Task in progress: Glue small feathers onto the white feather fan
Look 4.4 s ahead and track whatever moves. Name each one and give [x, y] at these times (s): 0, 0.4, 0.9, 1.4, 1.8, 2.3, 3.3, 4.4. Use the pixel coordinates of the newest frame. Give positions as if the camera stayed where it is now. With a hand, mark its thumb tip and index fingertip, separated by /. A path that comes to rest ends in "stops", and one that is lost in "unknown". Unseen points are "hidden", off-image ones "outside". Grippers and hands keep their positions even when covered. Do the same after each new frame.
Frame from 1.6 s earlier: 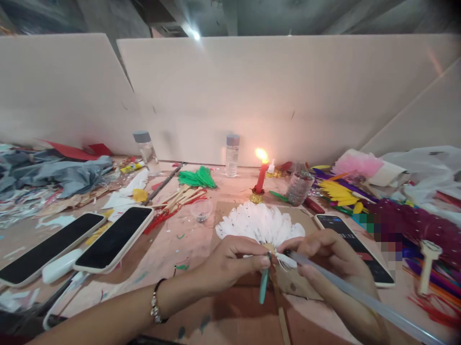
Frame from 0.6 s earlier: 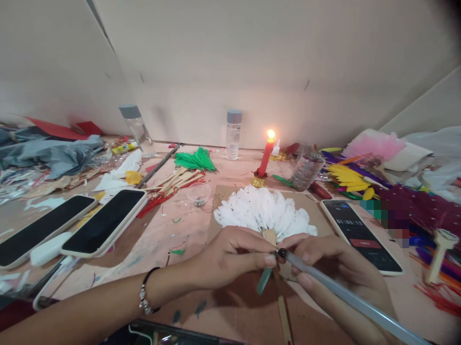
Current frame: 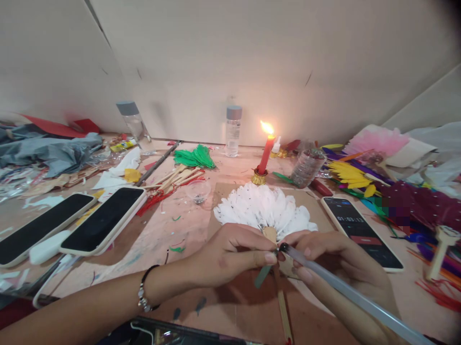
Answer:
translucent hot glue stick: [351, 293] [350, 293] [352, 292] [350, 291] [354, 295] [351, 292] [320, 286] [320, 283]
small teal feather: [263, 273] [262, 270] [259, 269] [257, 271] [248, 251] [249, 248] hidden hidden
left hand: [284, 260]/[280, 280] [286, 254]/[275, 277] [286, 256]/[271, 282] [285, 256]/[268, 284] [268, 229]/[266, 246] [269, 228]/[262, 248] [254, 190]/[249, 199] [245, 178]/[245, 185]
right hand: [297, 265]/[308, 263] [295, 265]/[305, 264] [298, 262]/[309, 262] [297, 260]/[307, 261] [299, 265]/[310, 272] [299, 258]/[308, 258] [269, 273]/[269, 284] [277, 267]/[273, 281]

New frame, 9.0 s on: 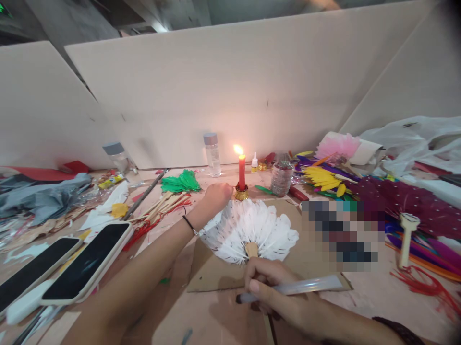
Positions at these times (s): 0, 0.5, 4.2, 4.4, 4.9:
translucent hot glue stick: [290, 288] [290, 289] [297, 287] [307, 281] [305, 293]
small teal feather: hidden [228, 193] [189, 211] [211, 238] [234, 266]
left hand: [226, 195]/[227, 198] [227, 198]/[227, 200] [202, 217]/[203, 222] [223, 240]/[223, 247] [247, 275]/[247, 280]
right hand: [246, 280]/[252, 295] [246, 282]/[253, 298] [253, 264]/[247, 261] [258, 248]/[252, 251] [246, 277]/[263, 269]

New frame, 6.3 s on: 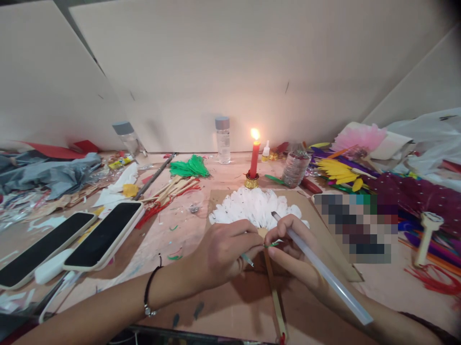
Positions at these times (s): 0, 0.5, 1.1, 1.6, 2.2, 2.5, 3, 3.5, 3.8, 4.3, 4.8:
translucent hot glue stick: [322, 267] [323, 267] [319, 278] [327, 272] [321, 269] [320, 276] [328, 271] [323, 268] [324, 271] [333, 266] [326, 265]
small teal feather: [246, 259] [245, 255] [254, 270] [246, 257] [250, 266] [252, 272] [247, 257] [247, 260] [247, 263] [245, 260] [248, 264]
left hand: [260, 246]/[261, 252] [266, 252]/[265, 253] [271, 262]/[275, 264] [267, 249]/[267, 251] [258, 252]/[262, 260] [264, 256]/[266, 266] [267, 250]/[268, 250] [268, 254]/[267, 260] [271, 257]/[269, 259] [267, 253]/[267, 252] [269, 260]/[269, 262]
right hand: [268, 246]/[281, 241] [267, 247]/[282, 242] [266, 266]/[280, 249] [271, 243]/[287, 242] [264, 250]/[284, 246] [263, 263]/[283, 250] [270, 243]/[287, 242] [265, 245]/[286, 244] [264, 249]/[285, 245] [269, 242]/[288, 240] [264, 246]/[287, 243]

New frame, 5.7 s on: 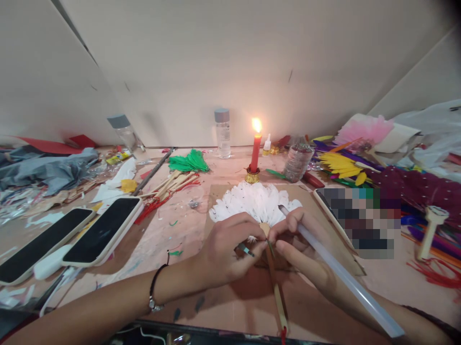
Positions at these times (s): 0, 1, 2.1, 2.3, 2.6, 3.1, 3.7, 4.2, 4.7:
translucent hot glue stick: [339, 270] [330, 274] [337, 267] [343, 262] [345, 254] [337, 143] [310, 146] [330, 144] [324, 241]
small teal feather: [246, 249] [249, 252] [245, 251] [243, 250] [238, 243] [236, 232] [235, 228] stops
left hand: [266, 244]/[268, 247] [267, 245]/[268, 249] [271, 255]/[269, 255] [270, 254]/[268, 253] [266, 244]/[262, 247] [257, 227]/[254, 235] [256, 225]/[251, 235] [253, 220]/[247, 227] [260, 225]/[254, 231]
right hand: [276, 237]/[292, 237] [268, 242]/[288, 238] [276, 239]/[289, 234] [277, 233]/[293, 231] [276, 226]/[293, 222] [309, 137]/[324, 132] [295, 144]/[303, 138] [305, 133]/[318, 131] [261, 223]/[283, 216]

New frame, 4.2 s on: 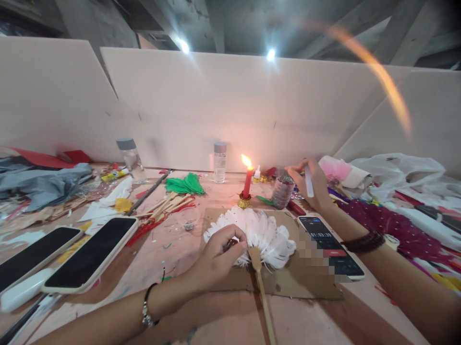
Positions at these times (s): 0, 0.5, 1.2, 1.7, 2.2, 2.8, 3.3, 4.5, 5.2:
translucent hot glue stick: [308, 180] [307, 262] [300, 261] [311, 260] [310, 262] [310, 261] [310, 259] [290, 161] [273, 167]
small teal feather: [231, 250] [230, 250] [246, 251] hidden hidden hidden hidden hidden hidden
left hand: [248, 243]/[243, 250] [254, 248]/[249, 254] [254, 258]/[257, 257] [251, 250]/[253, 250] [250, 256]/[246, 260] [246, 255]/[245, 262] [250, 256]/[250, 261] [243, 224]/[239, 237] [242, 222]/[237, 236]
right hand: [289, 169]/[299, 170] [256, 245]/[274, 239] [256, 249]/[272, 244] [261, 244]/[281, 240] [260, 250]/[280, 244] [260, 252]/[279, 246] [260, 252]/[278, 246] [265, 157]/[267, 160] [260, 162]/[256, 162]

